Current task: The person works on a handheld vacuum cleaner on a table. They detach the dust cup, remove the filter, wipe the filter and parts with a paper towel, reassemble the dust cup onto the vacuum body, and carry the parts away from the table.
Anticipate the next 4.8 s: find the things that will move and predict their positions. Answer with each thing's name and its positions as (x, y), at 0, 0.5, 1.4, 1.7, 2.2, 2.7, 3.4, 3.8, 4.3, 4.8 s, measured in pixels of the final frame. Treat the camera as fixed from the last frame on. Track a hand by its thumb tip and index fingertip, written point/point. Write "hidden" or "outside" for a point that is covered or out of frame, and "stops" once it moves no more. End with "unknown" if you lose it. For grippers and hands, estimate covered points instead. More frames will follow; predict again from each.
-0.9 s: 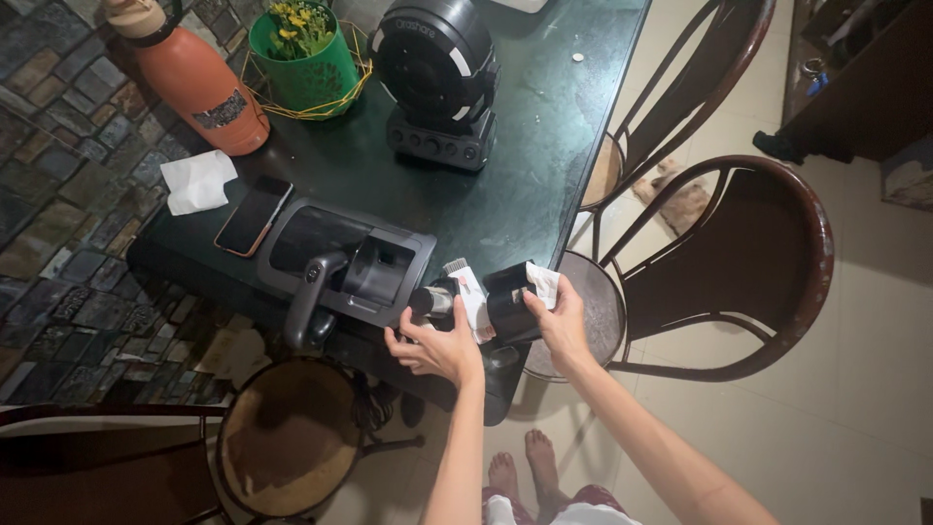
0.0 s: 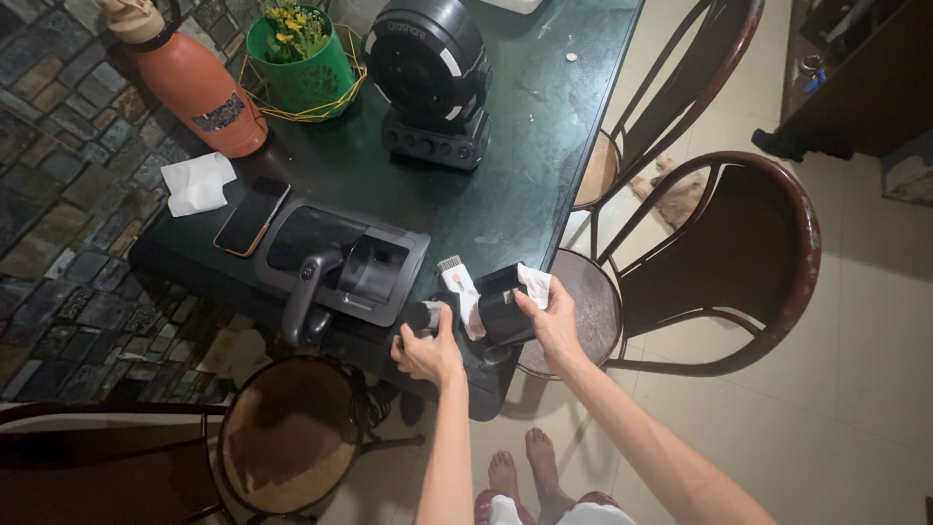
cylindrical vacuum filter with black rim: (424, 316) (450, 295) outside outside outside outside outside hidden hidden hidden
black dust cup with paper towel: (509, 303) (529, 296) outside outside outside outside outside outside hidden hidden
left hand: (447, 309)/(408, 322) (460, 290)/(447, 285) outside outside outside outside outside unknown
right hand: (517, 294)/(523, 276) (544, 289)/(551, 265) outside outside outside outside outside unknown

